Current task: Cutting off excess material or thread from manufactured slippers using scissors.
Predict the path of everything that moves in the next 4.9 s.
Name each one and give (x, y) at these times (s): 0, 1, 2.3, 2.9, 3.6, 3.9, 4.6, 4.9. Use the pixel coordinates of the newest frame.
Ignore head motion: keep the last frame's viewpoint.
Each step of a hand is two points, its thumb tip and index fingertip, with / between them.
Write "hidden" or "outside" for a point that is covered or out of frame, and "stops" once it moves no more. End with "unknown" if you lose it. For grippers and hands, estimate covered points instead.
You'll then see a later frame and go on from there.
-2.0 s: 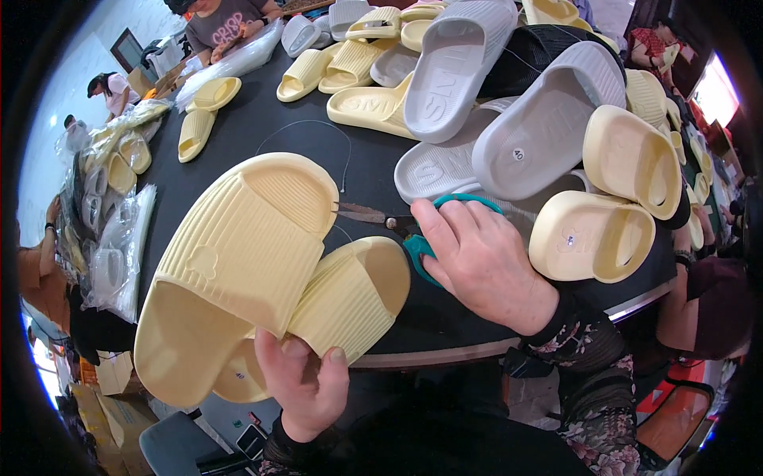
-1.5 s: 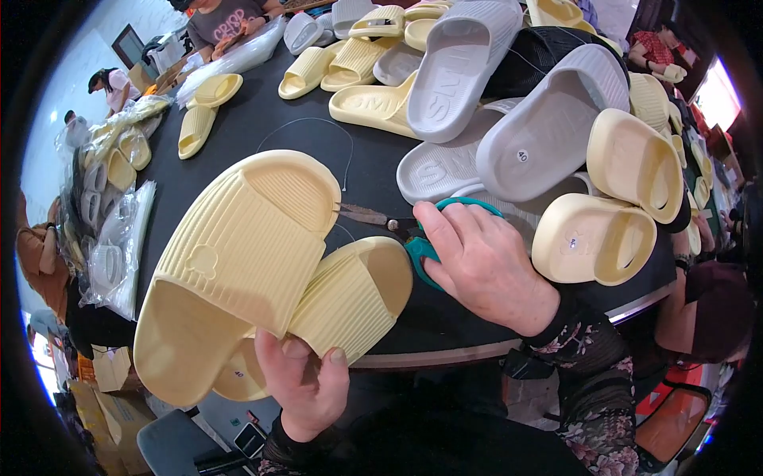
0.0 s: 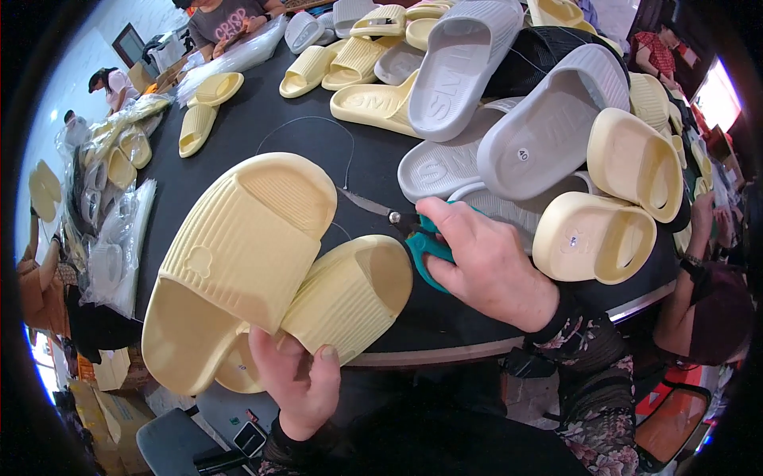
teal-handled scissors: (408, 224) (404, 232) (408, 236) stops
pair of yellow slippers: (274, 280) (226, 214) (503, 11) stops
thin plastic string: (315, 118) (315, 118) (315, 118) (297, 123) (269, 140) (251, 136) (253, 141) (253, 142)
left hand: (322, 348)/(251, 299) (173, 275)/(166, 200) (327, 80)/(310, 63) (301, 125)/(292, 115) (285, 133)/(281, 134) (247, 159)/(246, 163) (248, 164)/(248, 168) (248, 164)/(248, 170)
right hand: (429, 255)/(426, 206) (422, 254)/(426, 220) (426, 261)/(431, 232) (425, 264)/(422, 230) stops

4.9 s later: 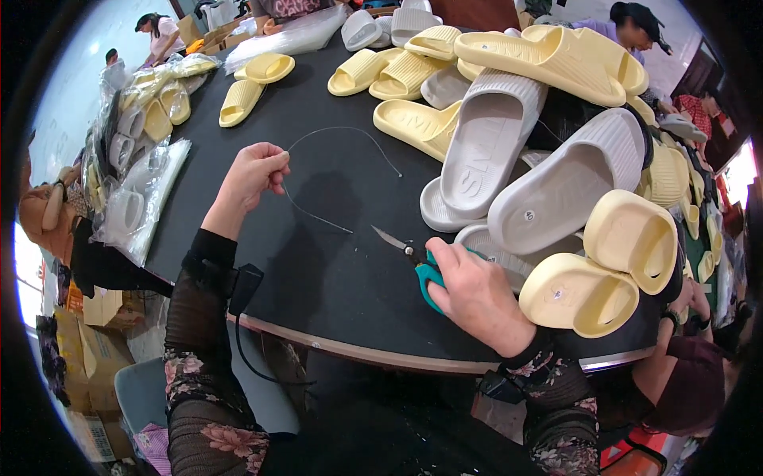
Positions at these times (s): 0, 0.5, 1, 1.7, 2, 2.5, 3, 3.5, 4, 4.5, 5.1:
teal-handled scissors: (417, 258) (416, 258) (416, 259) (412, 263) (409, 259) (397, 260) (392, 261) (388, 262) (405, 276) (408, 284) (403, 285)
thin plastic string: (299, 139) (306, 139) (305, 148) (285, 115) (442, 108) hidden hidden hidden hidden hidden hidden
left hand: (288, 154)/(287, 158) (287, 158)/(287, 162) (288, 168)/(289, 173) (275, 146)/(278, 150) (284, 90)/(292, 93) (664, 101)/(648, 102) (715, 207)/(713, 177) (609, 68)/(598, 55) (342, 79)/(339, 79) (381, 81)/(383, 65) (412, 74)/(402, 53)
right hand: (432, 279)/(433, 247) (432, 280)/(433, 248) (432, 282)/(434, 248) (426, 284)/(433, 258) (431, 273)/(433, 261) (413, 270)/(418, 264) (373, 260)/(395, 251) (407, 260)/(413, 260) (425, 289)/(427, 270) (424, 295)/(425, 270) (422, 304)/(419, 272)

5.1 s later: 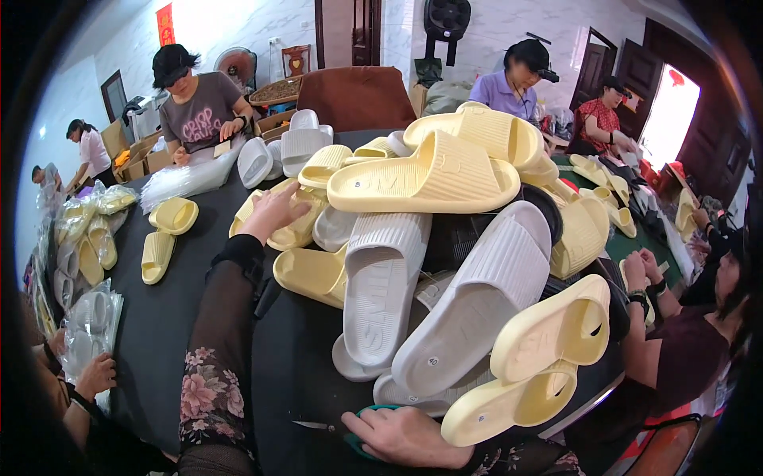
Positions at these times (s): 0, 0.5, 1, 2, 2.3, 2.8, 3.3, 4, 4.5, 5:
teal-handled scissors: (342, 430) (341, 430) (342, 417) (316, 398) (306, 392) (310, 387) (311, 384) (286, 424) (290, 419) (291, 419)
pair of yellow slippers: (277, 217) (248, 243) (228, 363) (225, 453) (225, 456) (211, 452) (235, 436) (192, 422) (197, 419) (200, 418)
left hand: (307, 208)/(295, 184) (263, 229)/(247, 224) (219, 330)/(221, 340) (243, 470)/(229, 432) (240, 473)/(225, 435) (213, 464)/(193, 434) (226, 436)/(225, 401) (199, 427)/(174, 392) (214, 435)/(182, 400) (223, 440)/(192, 405)
right hand: (366, 440)/(352, 417) (363, 441)/(349, 416) (359, 432)/(348, 403) (312, 425)/(313, 387) (301, 421)/(305, 380) (301, 412)/(305, 377) (303, 405)/(307, 374) (302, 451)/(282, 411) (307, 440)/(293, 407) (309, 438)/(296, 410)

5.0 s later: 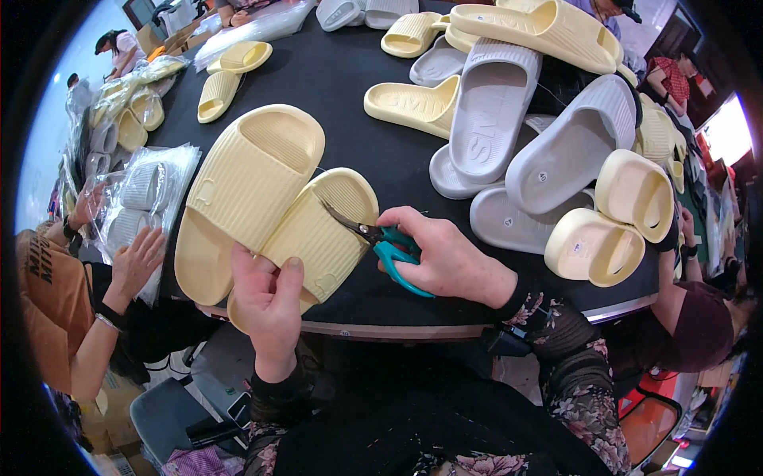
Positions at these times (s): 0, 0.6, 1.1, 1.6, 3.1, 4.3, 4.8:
teal-handled scissors: (376, 236) (384, 222) (392, 213) (396, 209) (419, 181) (405, 194) (470, 241)
pair of yellow slippers: (274, 224) (289, 228) (295, 222) (300, 221) (309, 213) (349, 230) (375, 211)
left hand: (291, 260)/(258, 219) (316, 272)/(288, 226) (324, 281)/(309, 242) (328, 281)/(312, 241) (300, 271)/(286, 223) (316, 239)/(316, 214) (327, 208)/(325, 197)
right hand: (392, 261)/(385, 224) (393, 249)/(391, 205) (397, 247)/(399, 199) (402, 238)/(404, 197) (406, 202)/(415, 175) (401, 210)/(409, 176) (457, 273)/(465, 221)

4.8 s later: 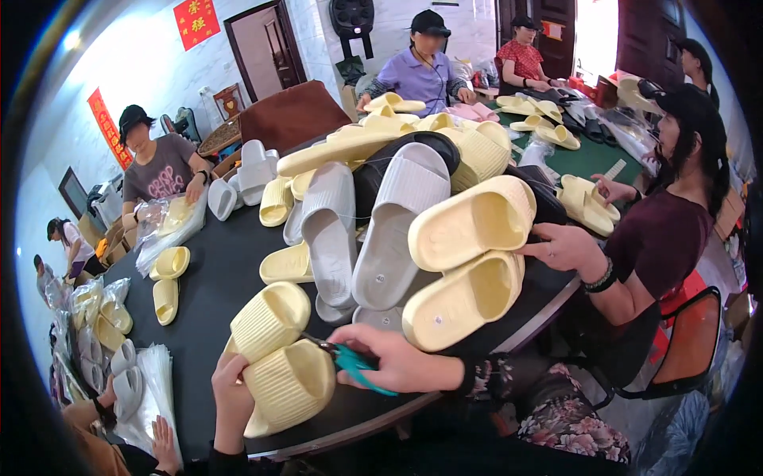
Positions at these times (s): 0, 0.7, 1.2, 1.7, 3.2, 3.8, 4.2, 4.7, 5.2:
teal-handled scissors: (340, 353) (425, 360) (418, 363) (418, 358) (416, 333) (389, 289) (491, 252) (462, 279) (326, 330)
pair of yellow slippers: (277, 361) (357, 255) (374, 195) (388, 158) (375, 189) stops
pair of light grey slippers: (362, 315) (362, 315) (362, 315) (362, 315) (362, 315) (362, 315) (406, 277) (384, 302) (294, 353)
pair of light grey slippers: (364, 233) (385, 175) (386, 129) (375, 108) (384, 117) stops
left hand: (259, 367)/(255, 360) (343, 258)/(340, 251) (362, 184)/(365, 181) (382, 142)/(383, 138) (270, 303)/(262, 287) (310, 337)/(306, 320) (395, 277)/(385, 263) (375, 296)/(364, 299) (278, 344)/(272, 347)
right hand: (342, 378)/(330, 343) (421, 381)/(415, 350) (419, 382)/(409, 353) (422, 373)/(408, 351) (414, 351)/(408, 335) (385, 316)/(381, 277) (486, 266)/(491, 249) (459, 293)/(461, 277) (326, 346)/(326, 328)

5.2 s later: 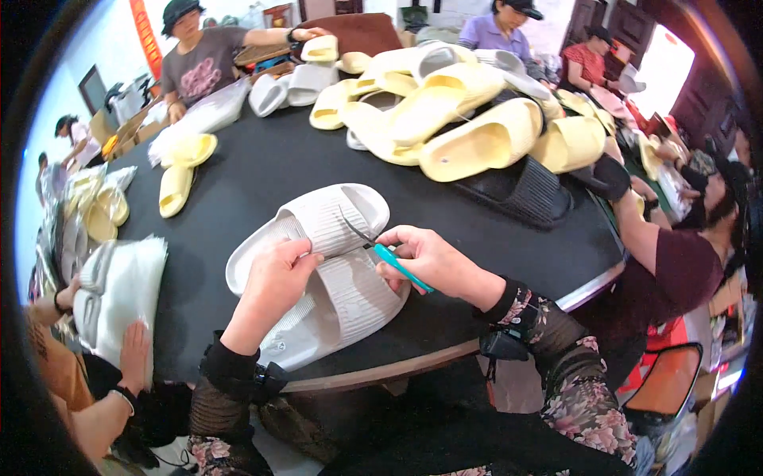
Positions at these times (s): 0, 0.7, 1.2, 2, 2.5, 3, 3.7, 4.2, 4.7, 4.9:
teal-handled scissors: (379, 250) (388, 226) (372, 270) (370, 292) (369, 284) (368, 285) (374, 262) (380, 254) (385, 248) (389, 246)
pair of light grey slippers: (324, 271) (316, 297) (289, 295) (269, 302) (274, 296) (274, 296) (288, 292) (291, 286) (296, 281) (298, 281)
left hand: (313, 256)/(303, 259) (330, 298)/(311, 277) (309, 310)/(274, 283) (293, 323)/(244, 301) (307, 322)/(255, 298) (308, 324)/(255, 299) (317, 334)/(267, 297) (330, 343)/(277, 296) (346, 353)/(294, 304) (349, 357)/(299, 307)
right hand: (379, 268)/(375, 248) (389, 240)/(382, 223) (384, 288)/(377, 260) (386, 309)/(374, 280) (385, 302)/(375, 275) (382, 303)/(373, 278) (390, 281)/(380, 249) (396, 276)/(386, 243) (399, 274)/(391, 235) (402, 272)/(393, 231)

